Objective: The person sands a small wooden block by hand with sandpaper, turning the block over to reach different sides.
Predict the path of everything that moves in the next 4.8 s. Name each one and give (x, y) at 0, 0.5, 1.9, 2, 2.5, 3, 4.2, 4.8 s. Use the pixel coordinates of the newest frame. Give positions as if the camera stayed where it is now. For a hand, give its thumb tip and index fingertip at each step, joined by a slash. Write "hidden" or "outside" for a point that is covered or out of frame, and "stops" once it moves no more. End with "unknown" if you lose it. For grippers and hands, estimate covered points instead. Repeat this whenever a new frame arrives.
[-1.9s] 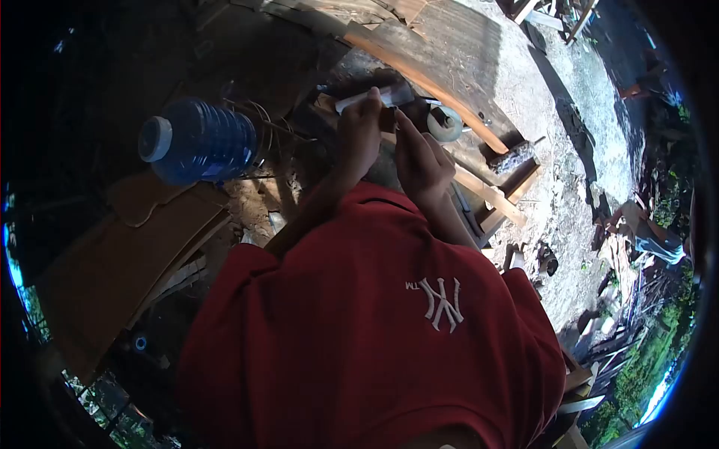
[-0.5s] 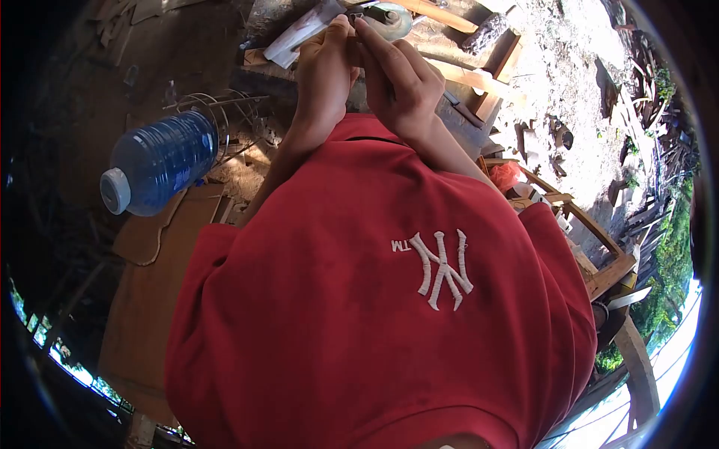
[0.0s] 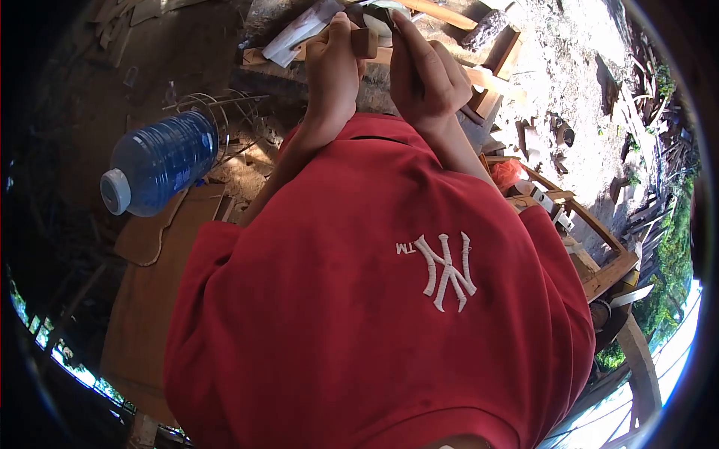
small wooden block: (363, 43) (365, 45) (401, 38) (397, 39) (404, 36) hidden hidden (387, 45)
folded piece of sandpaper: (395, 31) (376, 51) (414, 62) (411, 65) (394, 72) (410, 57) (411, 64) (424, 60)
left hand: (343, 17)/(356, 44) (343, 24)/(369, 56) (392, 14)/(433, 22) (391, 19)/(427, 23) (385, 8)/(436, 13) (396, 9)/(435, 13) (386, 43)/(393, 26) (390, 57)/(397, 37)
right hand: (398, 33)/(400, 14) (381, 54)/(379, 26) (411, 70)/(416, 39) (404, 76)/(410, 43) (386, 71)/(383, 41) (402, 50)/(407, 20) (397, 57)/(406, 28) (411, 60)/(416, 26)

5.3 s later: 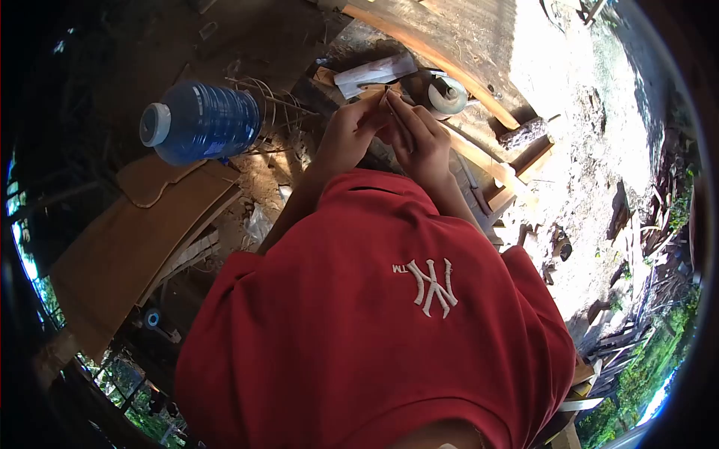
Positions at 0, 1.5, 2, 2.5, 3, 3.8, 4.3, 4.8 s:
small wooden block: (377, 102) hidden hidden hidden hidden hidden (278, 87) (279, 84)
folded piece of sandpaper: (402, 126) (414, 138) (379, 137) hidden hidden (289, 128) (301, 95) (310, 85)
left hand: (387, 113)/(394, 99) (305, 178)/(304, 180) (304, 200)/(307, 204) (292, 225)/(295, 227) (272, 150)/(273, 156) (276, 125)/(290, 121) (295, 100)/(307, 99) (286, 85)/(289, 75)
right hand: (387, 127)/(392, 93) (405, 142)/(410, 133) (370, 142)/(377, 134) (309, 171)/(310, 165) (275, 182)/(255, 153) (292, 145)/(283, 116) (304, 96)/(307, 78) (319, 74)/(306, 76)

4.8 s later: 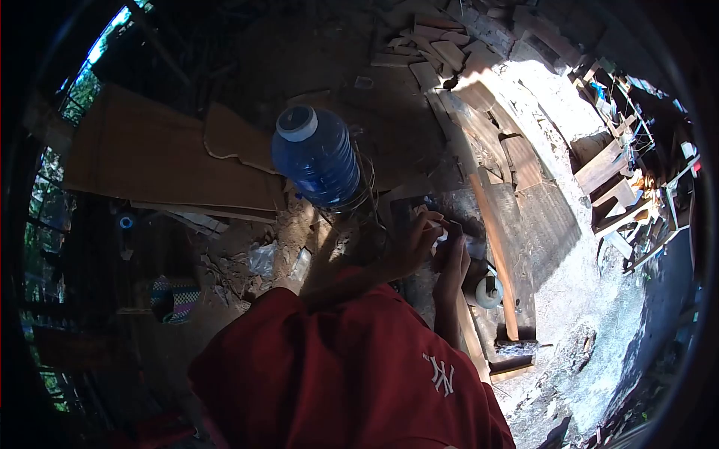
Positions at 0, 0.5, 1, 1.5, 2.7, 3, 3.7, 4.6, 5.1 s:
small wooden block: (420, 213) (424, 213) hidden hidden (444, 260) (462, 264) (468, 271) (442, 276) (439, 284)
folded piece of sandpaper: (443, 238) (441, 234) (437, 243) (421, 246) (465, 256) (475, 280) (482, 286) (464, 286) (460, 285)
left hand: (436, 229)/(440, 222) (428, 222)/(437, 221) (410, 221)/(426, 205) (373, 225)/(397, 209) (438, 229)/(457, 232) (463, 240)/(478, 242) (469, 248)/(486, 248) (446, 250)/(462, 253) (445, 258)/(459, 263)
right hand: (455, 238)/(444, 229) (433, 243)/(440, 225) (422, 247)/(420, 240) (406, 249)/(407, 245) (452, 254)/(444, 254) (462, 271)/(457, 275) (468, 279)/(468, 277) (455, 284)/(445, 290) (459, 280)/(447, 283)

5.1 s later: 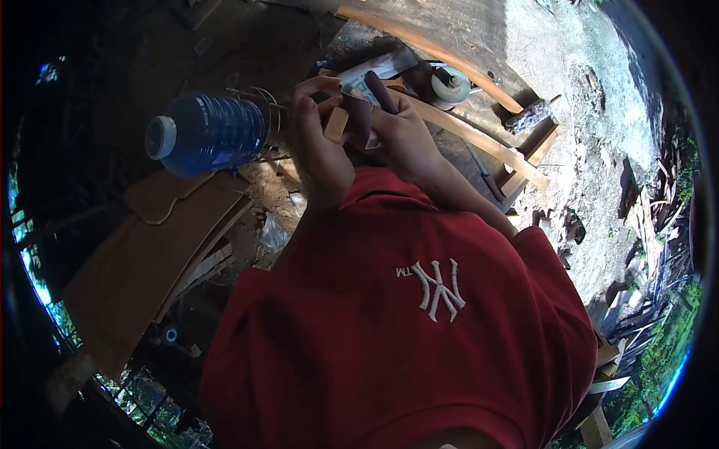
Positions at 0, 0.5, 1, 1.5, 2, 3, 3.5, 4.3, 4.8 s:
small wooden block: (336, 125) (351, 124) hidden hidden hidden hidden hidden (274, 122) (304, 136)
folded piece of sandpaper: (363, 103) (376, 101) (373, 67) (321, 27) (326, 27) hidden hidden (297, 102) (327, 115)
left hand: (305, 97)/(337, 84) (319, 94)/(348, 79) (355, 55)/(354, 29) (280, 8)/(310, 7) (274, 13)/(302, 7) (256, 93)/(283, 80) (231, 132)/(269, 117) (244, 116)/(282, 108) (269, 117)/(308, 108)
right hand: (354, 99)/(347, 116) (367, 89)/(357, 110) (354, 61)/(354, 80) (294, 37)/(299, 48) (307, 38)/(310, 45) (312, 87)/(317, 77) (272, 130)/(284, 140) (280, 103)/(296, 123) (311, 117)/(317, 135)

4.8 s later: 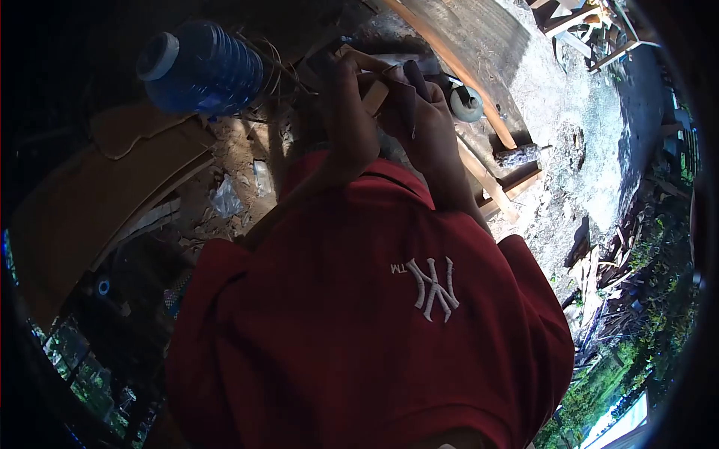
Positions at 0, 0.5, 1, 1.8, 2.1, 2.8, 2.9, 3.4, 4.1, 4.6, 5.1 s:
small wooden block: (374, 98) (399, 116) (425, 123) (422, 105) (436, 94) (439, 93) (442, 99) (431, 108) (447, 118) (463, 114) (458, 122)
folded piece of sandpaper: (406, 88) (428, 120) (458, 138) (454, 115) (464, 107) (469, 103) (469, 101) (467, 110) (482, 121) (506, 146) (511, 149)
left hand: (351, 61)/(384, 72) (374, 77)/(416, 87) (414, 88)/(445, 98) (414, 74)/(438, 77) (422, 58)/(442, 66) (429, 56)/(445, 63) (432, 58)/(450, 68) (423, 67)/(444, 76) (434, 78)/(460, 84) (469, 100)/(488, 121) (460, 83)/(466, 91)
right hand: (390, 82)/(383, 103) (418, 106)/(411, 122) (438, 135)/(433, 130) (442, 102)/(429, 110) (450, 100)/(436, 109) (459, 94)/(449, 99) (464, 89)/(451, 98) (460, 102)/(445, 110) (486, 105)/(461, 106) (511, 138)/(487, 128) (488, 155)/(490, 124)

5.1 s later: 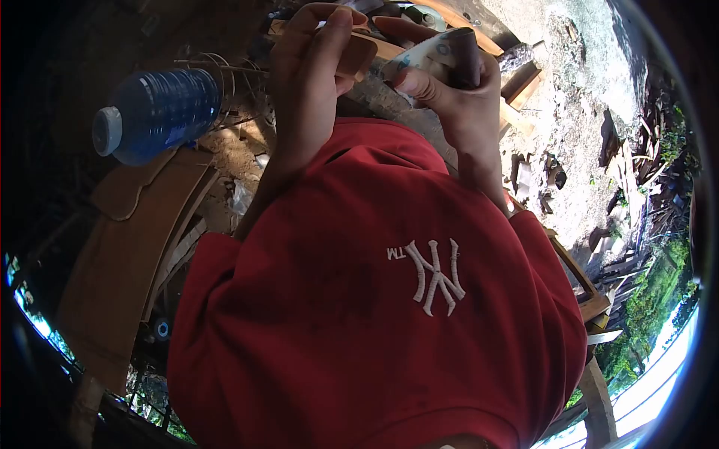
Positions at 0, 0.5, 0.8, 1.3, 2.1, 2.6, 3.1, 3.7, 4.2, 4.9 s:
small wooden block: (356, 56) (339, 68) (339, 57) (342, 60) (343, 57) (348, 60) (345, 54) (339, 46) (332, 39) (337, 49)
folded piece of sandpaper: (436, 58) (391, 65) (381, 65) (392, 53) (384, 46) (389, 48) (379, 55) (376, 40) (365, 49) (372, 43)
left hand: (325, 12)/(350, 15) (314, 25)/(319, 13) (312, 22)/(317, 9) (314, 19)/(322, 8) (315, 8)/(323, 8) (318, 8)/(327, 8) (322, 5)/(331, 6) (318, 2)/(328, 1) (306, 5)/(313, 5) (316, 15)/(321, 6)
right hand: (395, 83)/(393, 39) (350, 76)/(344, 51) (346, 61)/(344, 60) (350, 59)/(348, 50) (360, 48)/(353, 57) (365, 44)/(358, 62) (359, 56)/(349, 58) (351, 40)/(343, 41) (336, 50)/(333, 54) (348, 47)/(341, 40)

